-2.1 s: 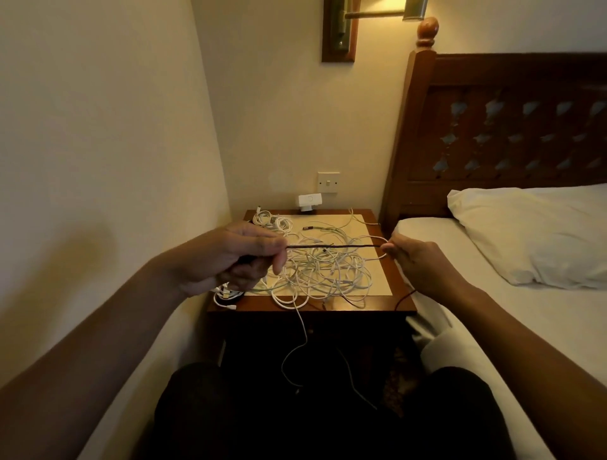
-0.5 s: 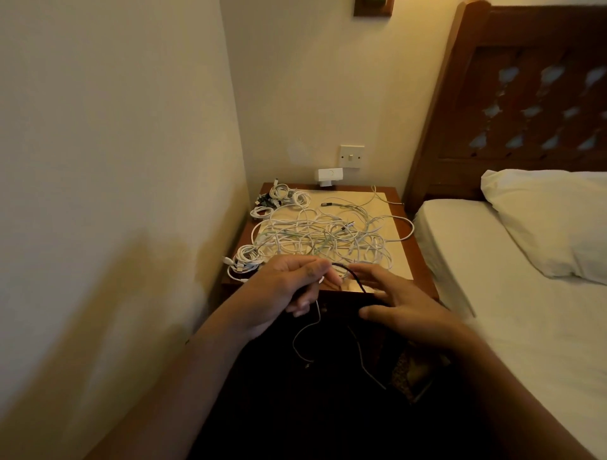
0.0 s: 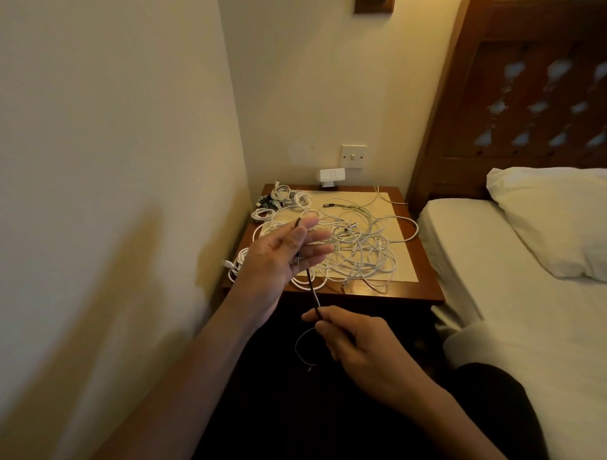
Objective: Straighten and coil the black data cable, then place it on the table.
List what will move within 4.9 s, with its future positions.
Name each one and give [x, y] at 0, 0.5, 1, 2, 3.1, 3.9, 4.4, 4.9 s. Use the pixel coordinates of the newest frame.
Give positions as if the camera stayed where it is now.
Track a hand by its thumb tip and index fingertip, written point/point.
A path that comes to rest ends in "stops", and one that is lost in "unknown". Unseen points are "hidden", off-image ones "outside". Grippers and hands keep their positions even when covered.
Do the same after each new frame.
black data cable: [310, 283] [340, 288] [314, 302] [300, 256] [323, 296] [329, 309] [323, 273] [339, 308]
left hand: [301, 231]/[316, 222] [327, 285]/[342, 312] [322, 243]/[328, 228] [253, 246]/[257, 259] [309, 280]/[316, 298] [329, 299]/[345, 313] [308, 243]/[328, 247] [323, 306]/[329, 328]
right hand: [321, 325]/[301, 316] [359, 286]/[346, 284] [310, 350]/[306, 360] [384, 287]/[378, 301] [380, 319]/[375, 277] [349, 288]/[343, 290] [334, 319]/[326, 320] [383, 279]/[375, 281]

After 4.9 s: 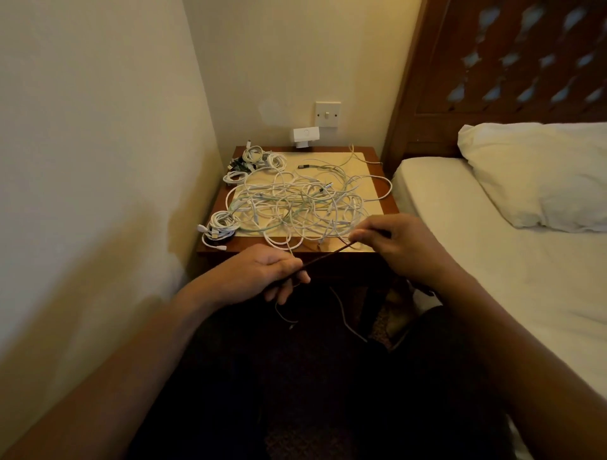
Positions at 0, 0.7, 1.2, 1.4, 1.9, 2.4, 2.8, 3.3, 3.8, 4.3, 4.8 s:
black data cable: [313, 261] [295, 243] [269, 237] [272, 243] [300, 238] [311, 241] [307, 242] [304, 233] [275, 220] [311, 243] [317, 252]
left hand: [297, 260]/[304, 281] [261, 230]/[267, 250] [243, 231]/[249, 250] [261, 238]/[261, 255] [286, 231]/[296, 247] [299, 228]/[305, 249] [294, 229]/[305, 250] [287, 227]/[300, 240] [264, 207]/[280, 210] [301, 235]/[314, 252] [310, 238]/[328, 237]
right hand: [355, 231]/[347, 233] [372, 281]/[366, 289] [371, 268]/[358, 275] [375, 264]/[368, 265] [368, 285]/[354, 259] [321, 248]/[313, 244] [309, 254]/[311, 258] [327, 232]/[322, 242] [303, 307]/[291, 260] [335, 230]/[326, 223] [331, 248]/[324, 245]

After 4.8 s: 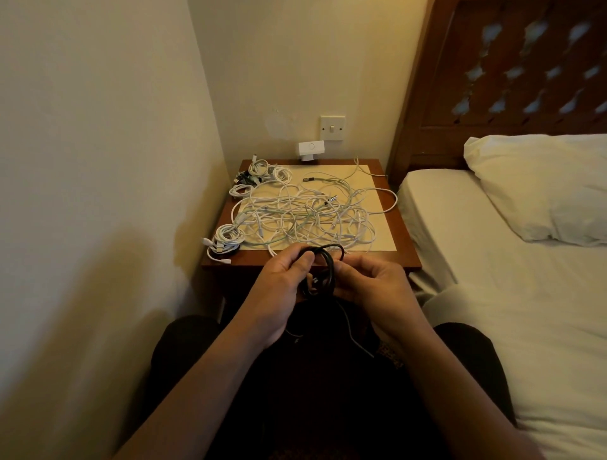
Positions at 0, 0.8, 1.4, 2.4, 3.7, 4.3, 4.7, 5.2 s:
black data cable: [320, 268] [263, 246] [301, 282] [323, 301] [332, 296] [323, 292] [329, 304] [324, 292]
left hand: [312, 254]/[331, 253] [250, 237]/[266, 240] [293, 263]/[305, 260] [309, 287]/[313, 279] [331, 298]/[332, 305] [307, 273]/[314, 279] [327, 295]/[327, 287] [323, 296]/[314, 277]
right hand: [334, 265]/[327, 261] [342, 286]/[326, 288] [317, 301]/[307, 293] [335, 298]/[327, 295] [342, 286]/[336, 290] [331, 301]/[323, 291] [336, 300]/[324, 290] [337, 288]/[327, 280]

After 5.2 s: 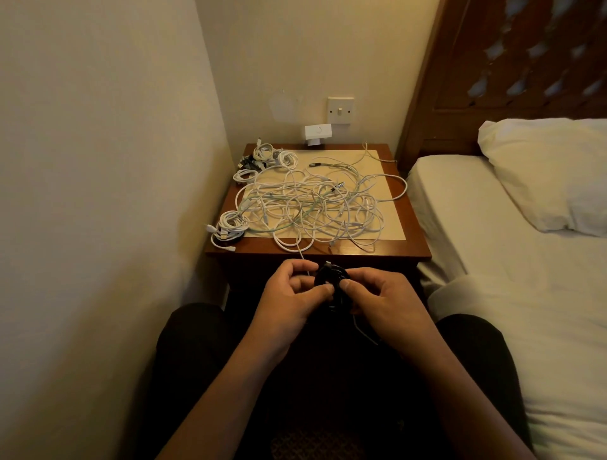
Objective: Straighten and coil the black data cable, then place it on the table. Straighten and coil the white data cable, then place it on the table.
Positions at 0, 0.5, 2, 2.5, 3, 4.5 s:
black data cable: [332, 283] [328, 285] [327, 285] [326, 271] [315, 226] [267, 148]
left hand: [330, 286]/[321, 267] [323, 287]/[329, 274] [323, 282]/[322, 278] [325, 272]/[321, 272] [305, 227]/[303, 219] [273, 144]/[272, 137]
right hand: [345, 278]/[335, 270] [336, 292]/[337, 271] [334, 291]/[335, 266] [338, 273]/[331, 251] [335, 229]/[330, 210] [340, 161]/[344, 157]

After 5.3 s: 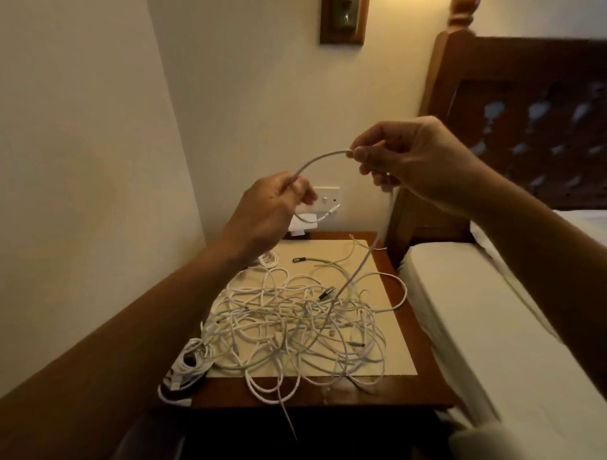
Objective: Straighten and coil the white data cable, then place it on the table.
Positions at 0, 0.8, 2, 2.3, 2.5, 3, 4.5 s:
white data cable: [365, 256] [432, 263] [379, 288] [370, 291] [411, 298] [397, 322] [406, 301]
left hand: [303, 178]/[312, 190] [211, 263]/[244, 281] [285, 309]/[290, 306] [312, 285]/[305, 279] [322, 283]/[299, 259] [352, 370]/[349, 363] [399, 296]/[405, 306]
right hand: [359, 154]/[352, 156] [459, 220]/[456, 226] [417, 399]/[423, 409] [449, 285]/[448, 291] [470, 232]/[463, 235] [435, 266]/[435, 267] [423, 385]/[382, 308]

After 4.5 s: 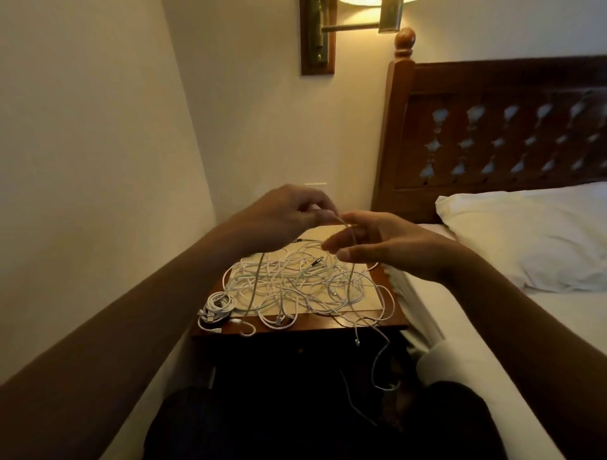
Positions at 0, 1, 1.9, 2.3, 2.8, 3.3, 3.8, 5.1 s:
white data cable: [349, 232] [318, 264] [308, 286] [301, 299] [289, 297] [292, 320] [288, 303] [292, 288]
left hand: [329, 212]/[335, 220] [278, 281]/[283, 290] [254, 281]/[259, 314] [223, 275]/[241, 296] [221, 273]/[248, 262] [293, 315]/[312, 327] [255, 274]/[277, 262] [239, 286]/[254, 303]
right hand: [343, 255]/[329, 228] [356, 251]/[344, 267] [353, 289]/[343, 299] [366, 346]/[353, 325] [334, 321]/[323, 333] [301, 302]/[296, 314] [317, 336]/[305, 345] [348, 290]/[339, 298]

